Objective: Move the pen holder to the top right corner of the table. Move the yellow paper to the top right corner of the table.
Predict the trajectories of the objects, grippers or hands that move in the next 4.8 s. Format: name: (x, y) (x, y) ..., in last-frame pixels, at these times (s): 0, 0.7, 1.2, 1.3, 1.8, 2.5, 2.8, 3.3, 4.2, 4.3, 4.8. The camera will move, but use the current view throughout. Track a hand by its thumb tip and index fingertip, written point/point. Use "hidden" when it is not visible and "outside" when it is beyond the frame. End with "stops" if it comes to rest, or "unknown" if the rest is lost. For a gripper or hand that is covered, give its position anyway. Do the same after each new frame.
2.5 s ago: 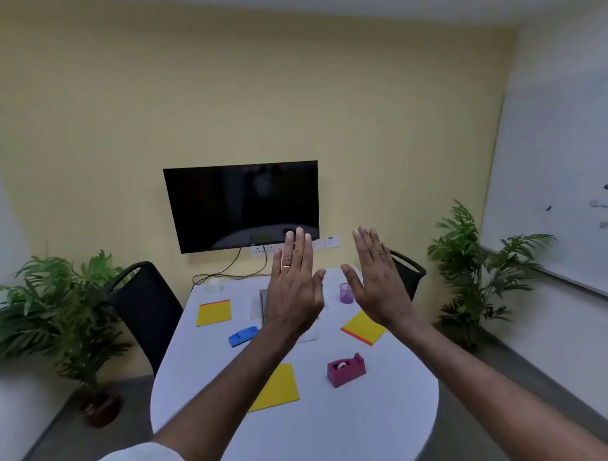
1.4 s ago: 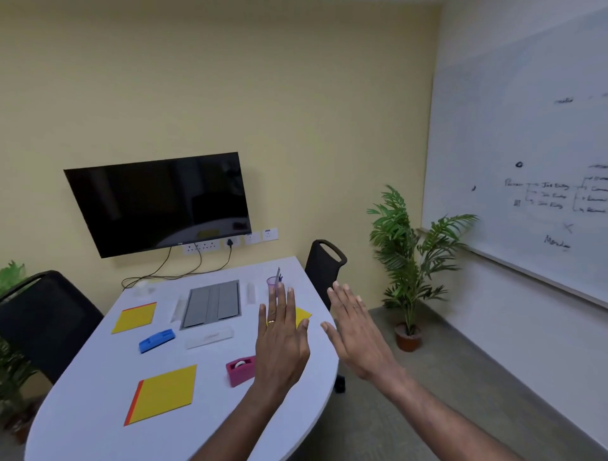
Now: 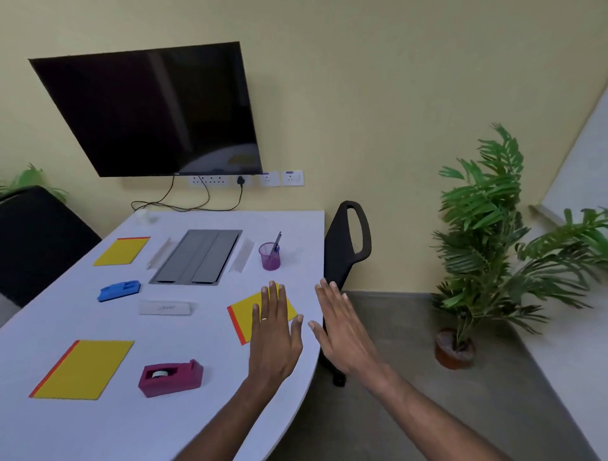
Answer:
purple mesh pen holder with pens: (270, 257) (270, 257) (270, 257) (270, 257) (270, 257) (272, 247) (271, 226) (256, 207) stops
left hand: (300, 310)/(281, 283) (321, 256)/(302, 240) (293, 238)/(279, 225) (288, 235)/(274, 225) (279, 245)/(264, 240) (268, 246)/(264, 244) (266, 224)/(264, 223) (251, 207)/(249, 206) (255, 211)/(248, 210) (255, 213)/(248, 212) (246, 251)/(234, 248)
right hand: (315, 316)/(323, 281) (341, 249)/(343, 223) (309, 229)/(308, 211) (304, 227)/(303, 210) (294, 239)/(292, 231) (283, 242)/(277, 239) (280, 222)/(275, 219) (263, 204)/(259, 202) (267, 215)/(265, 210) (266, 218)/(263, 214) (256, 250)/(247, 243)

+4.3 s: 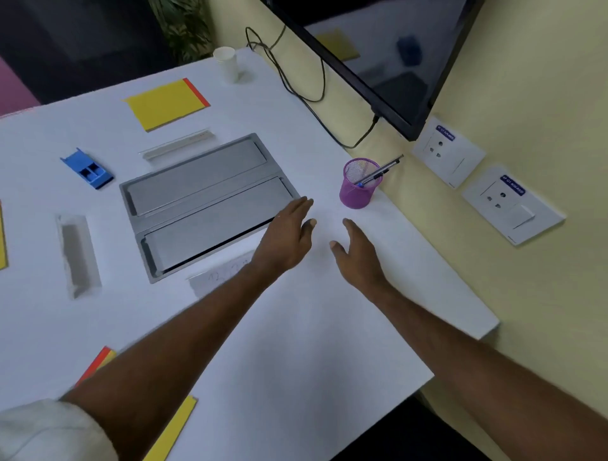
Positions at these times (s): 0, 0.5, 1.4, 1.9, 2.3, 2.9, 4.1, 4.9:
yellow paper with red edge: (143, 409) (143, 409) (163, 400) (160, 390) (208, 330) (269, 205) (304, 150) (308, 148)
left hand: (311, 220)/(309, 200) (160, 320)/(159, 283) outside/(85, 430) (61, 436)/(44, 421) (133, 375)/(135, 355) (204, 216)/(206, 209) (218, 212)/(213, 193) (217, 214)/(213, 196)
right hand: (333, 242)/(347, 220) (185, 333)/(200, 289) (157, 397)/(165, 375) (134, 383)/(134, 371) (230, 306)/(228, 296) (291, 232)/(289, 218) (286, 171)/(287, 157) (280, 168)/(296, 149)

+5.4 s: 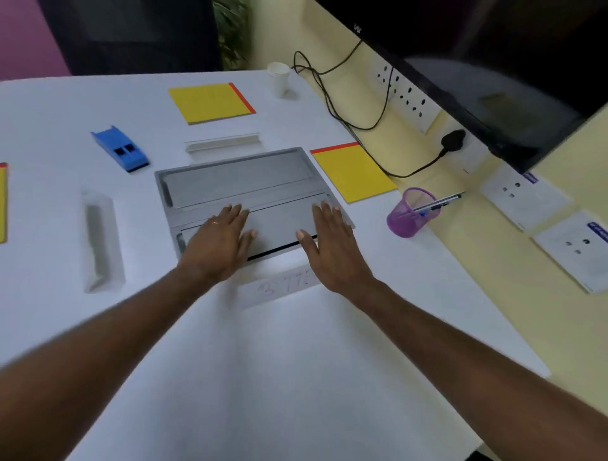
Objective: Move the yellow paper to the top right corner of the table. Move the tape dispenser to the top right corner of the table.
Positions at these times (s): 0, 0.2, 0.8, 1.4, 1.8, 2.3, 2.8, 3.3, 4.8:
purple mesh pen holder with pens: (411, 213) (411, 213) (411, 213) (411, 213) (411, 213) (411, 213) (411, 213) (411, 213) (402, 199)
pink tape dispenser: outside outside outside outside outside (94, 303) (404, 279) (438, 269) (428, 249)
left hand: (250, 231)/(245, 211) (198, 322)/(181, 284) outside outside outside (68, 377)/(60, 301) (410, 320)/(396, 266) (420, 282)/(428, 256) (407, 221)/(411, 198)
right hand: (303, 233)/(318, 206) (252, 269)/(269, 229) outside outside outside (53, 376)/(94, 315) (413, 316)/(412, 293) (438, 283)/(445, 277) (432, 218)/(434, 209)

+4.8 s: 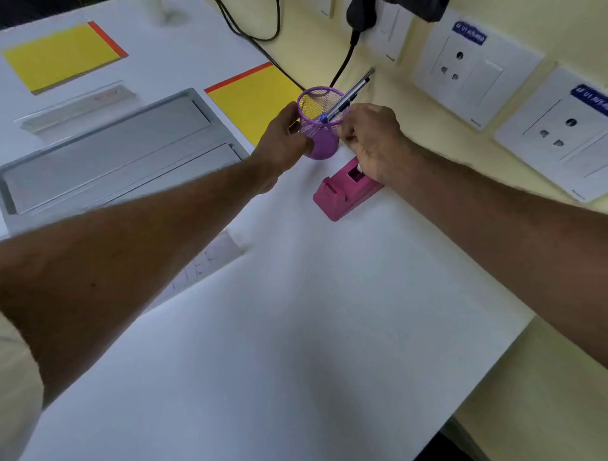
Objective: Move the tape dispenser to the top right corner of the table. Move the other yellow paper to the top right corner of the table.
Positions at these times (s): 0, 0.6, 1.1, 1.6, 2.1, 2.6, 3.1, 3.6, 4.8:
pink tape dispenser: (350, 186) (358, 176) (343, 161) (338, 158) stops
left hand: (311, 155)/(316, 119) (355, 214)/(334, 179) (320, 188)/(309, 152) (284, 196)/(269, 167) outside outside outside outside outside
right hand: (347, 141)/(343, 127) (376, 195)/(389, 160) (361, 187)/(376, 143) (316, 205)/(328, 163) (48, 241)/(58, 171) outside outside outside outside

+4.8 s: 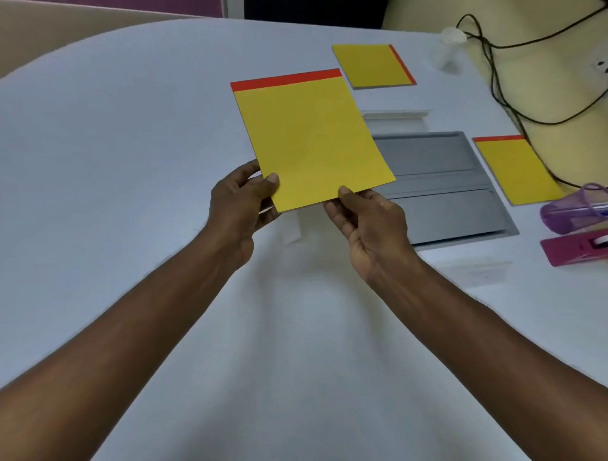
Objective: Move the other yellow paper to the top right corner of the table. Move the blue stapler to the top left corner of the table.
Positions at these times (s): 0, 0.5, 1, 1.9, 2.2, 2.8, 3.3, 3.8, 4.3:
yellow paper with red edge: (312, 138) (449, 174) (516, 172) (511, 159) (508, 159) (516, 165) stops
left hand: (274, 179)/(267, 162) (425, 198)/(407, 185) (434, 222)/(428, 188) (430, 215)/(422, 182) (430, 213)/(421, 182) (432, 215)/(421, 182) (427, 215)/(418, 184) (430, 204)/(423, 176) (333, 215)/(319, 34)
right hand: (338, 194)/(341, 186) (458, 217)/(465, 207) (513, 217)/(524, 208) (496, 171)/(515, 159) (490, 177)/(494, 167) (505, 186)/(510, 181) (502, 184)/(509, 175) (490, 198)/(500, 176) (418, 225)/(449, 118)

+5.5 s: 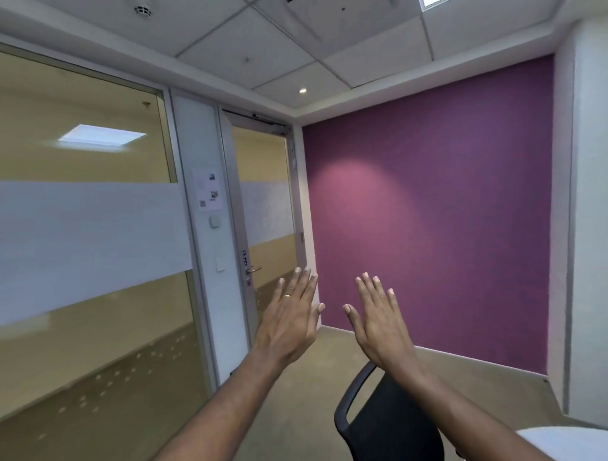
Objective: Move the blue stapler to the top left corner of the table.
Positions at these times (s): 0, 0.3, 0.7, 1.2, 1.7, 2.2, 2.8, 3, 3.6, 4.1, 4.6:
left hand: (319, 300)/(314, 268) (303, 290)/(300, 265) (291, 275)/(290, 258) (312, 270)/(314, 257) (345, 267)/(348, 258) (384, 274)/(389, 266) (456, 288)/(467, 282) (490, 294)/(503, 288) (588, 332)/outside outside outside
right hand: (346, 304)/(359, 276) (327, 290)/(340, 270) (307, 280)/(322, 265) (327, 275)/(342, 265) (362, 274)/(376, 270) (394, 280)/(408, 277) (461, 298)/(479, 299) (496, 307)/(517, 311) (588, 342)/outside outside outside

